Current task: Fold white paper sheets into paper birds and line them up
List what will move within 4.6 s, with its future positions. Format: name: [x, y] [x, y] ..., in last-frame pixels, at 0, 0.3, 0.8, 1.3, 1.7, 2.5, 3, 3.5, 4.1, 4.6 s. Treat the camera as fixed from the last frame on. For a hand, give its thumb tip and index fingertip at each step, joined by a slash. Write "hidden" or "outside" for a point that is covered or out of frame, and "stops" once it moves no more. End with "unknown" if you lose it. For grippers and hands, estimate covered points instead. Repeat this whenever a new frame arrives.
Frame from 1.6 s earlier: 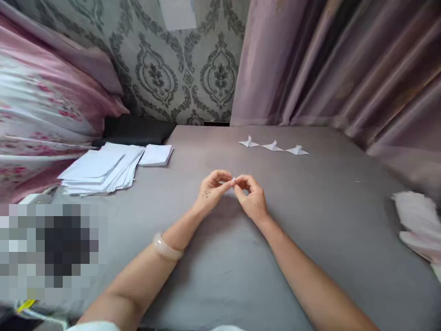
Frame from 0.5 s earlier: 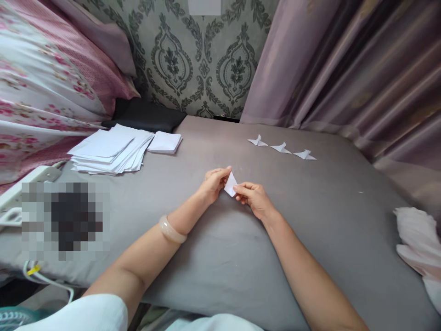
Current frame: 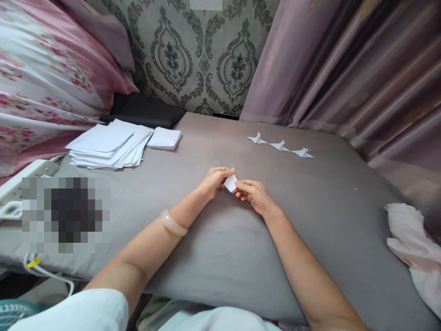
folded white paper piece: [231, 183] [238, 175] [239, 174] [244, 183] [239, 175] [237, 180] [235, 188] [236, 187] [236, 185] [236, 184]
left hand: [238, 170]/[234, 177] [237, 164]/[238, 175] [243, 179]/[239, 180] [245, 187]/[242, 188] [241, 179]/[240, 184] [230, 177]/[236, 173] [226, 180]/[234, 180] [233, 187]/[234, 185] [231, 181]/[230, 184] [231, 182]/[229, 185]
right hand: [234, 183]/[233, 188] [241, 176]/[240, 181] [244, 174]/[242, 176] [253, 169]/[247, 174] [241, 177]/[242, 180] [244, 180]/[236, 178] [243, 190]/[234, 187] [241, 190]/[237, 186] [242, 183]/[239, 185] [240, 182]/[240, 186]

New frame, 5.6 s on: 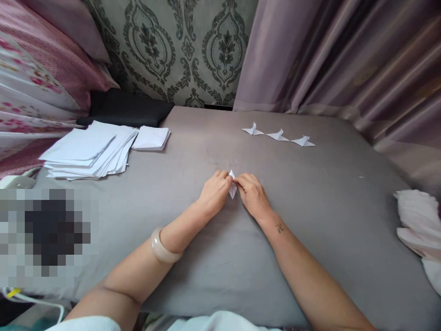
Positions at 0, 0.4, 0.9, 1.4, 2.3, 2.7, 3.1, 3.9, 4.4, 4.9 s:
folded white paper piece: [233, 185] [232, 184] [231, 185] [232, 184] [237, 178] [237, 174] [245, 172] [234, 187] stops
left hand: [225, 186]/[232, 189] [223, 197]/[228, 199] [216, 190]/[221, 195] [227, 183]/[224, 180] [239, 184]/[236, 178] [234, 179]/[233, 175] [228, 174]/[223, 164] [228, 191]/[231, 185] [231, 186]/[230, 186] [228, 183]/[229, 185]
right hand: [238, 184]/[230, 185] [236, 190]/[229, 187] [243, 190]/[236, 192] [247, 185]/[238, 182] [236, 180]/[241, 167] [234, 178]/[235, 173] [251, 177]/[244, 174] [241, 193]/[237, 190] [242, 185]/[239, 191] [241, 184]/[240, 189]

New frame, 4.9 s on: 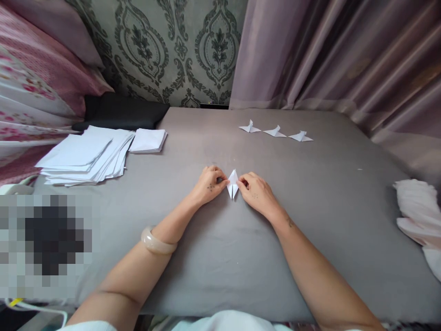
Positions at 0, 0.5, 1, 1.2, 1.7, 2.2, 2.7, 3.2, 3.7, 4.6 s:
folded white paper piece: [233, 185] [233, 184] [233, 185] [233, 185] [233, 185] [232, 184] [233, 184] [232, 181] [231, 173] [234, 177]
left hand: [227, 182]/[228, 183] [227, 181]/[227, 183] [230, 181]/[233, 183] [229, 186]/[232, 188] [220, 193]/[231, 194] [214, 191]/[228, 194] [228, 182]/[227, 185] [230, 180]/[227, 175] [230, 173]/[228, 174] [232, 175]/[232, 176]
right hand: [240, 182]/[239, 187] [239, 182]/[239, 186] [238, 182]/[234, 182] [239, 183]/[231, 182] [238, 182]/[231, 181] [238, 183]/[233, 181] [246, 184]/[241, 179] [239, 181]/[235, 181] stops

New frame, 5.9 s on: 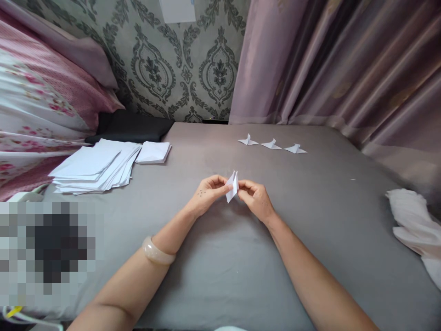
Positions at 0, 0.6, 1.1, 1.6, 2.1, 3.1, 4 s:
left hand: [233, 186]/[229, 187] [231, 184]/[231, 182] [232, 183]/[233, 180] [232, 182]/[231, 177] [232, 184]/[231, 178] [233, 186]/[228, 183] [234, 192]/[233, 193]
right hand: [236, 190]/[232, 189] [231, 186]/[233, 186] [234, 186]/[240, 186] [239, 181]/[239, 184] [238, 182]/[239, 187] [229, 188]/[231, 186] [231, 189]/[237, 190]

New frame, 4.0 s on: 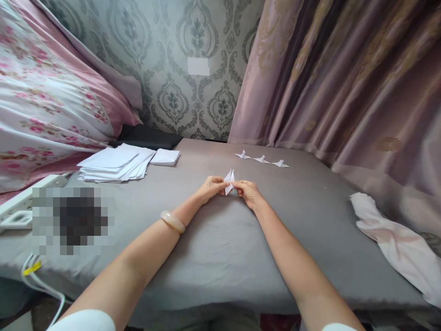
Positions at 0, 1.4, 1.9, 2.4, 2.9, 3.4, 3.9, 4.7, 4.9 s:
folded white paper piece: [229, 182] [231, 182] [233, 182] [233, 183] [235, 184] [236, 187] [234, 188] [230, 191] [230, 192]
right hand: [230, 183]/[234, 186] [233, 180]/[234, 181] [234, 180]/[233, 181] [235, 180]/[234, 182] [237, 175]/[234, 179] [236, 178]/[236, 184] [236, 175]/[233, 184] [233, 189]/[234, 188] [233, 189]/[232, 191]

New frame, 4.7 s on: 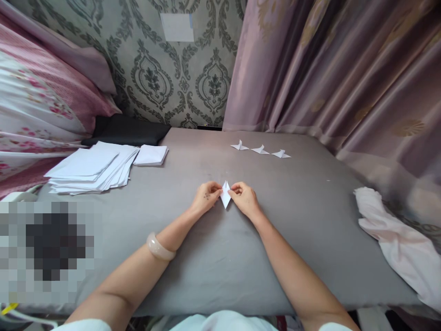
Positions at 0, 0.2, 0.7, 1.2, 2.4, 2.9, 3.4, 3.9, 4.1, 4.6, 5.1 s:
folded white paper piece: [225, 194] [225, 195] [224, 195] [224, 195] [225, 194] [225, 195] [224, 194] [225, 194] [224, 194] [226, 195] [223, 181]
left hand: [224, 192]/[224, 190] [222, 192]/[224, 193] [215, 196]/[223, 195] [216, 198]/[222, 197] [221, 193]/[220, 195] [220, 192]/[224, 195] [214, 201]/[221, 203] [218, 198]/[221, 201] [218, 187]/[218, 191] [221, 193]/[220, 194] [225, 185]/[221, 179]
right hand: [229, 191]/[230, 189] [229, 192]/[228, 193] [234, 198]/[227, 197] [230, 196]/[227, 199] [229, 193]/[231, 197] [231, 193]/[231, 194] [229, 200]/[224, 200] [235, 200]/[229, 201] [234, 201]/[228, 203] [238, 194]/[229, 195] [229, 182]/[226, 182]

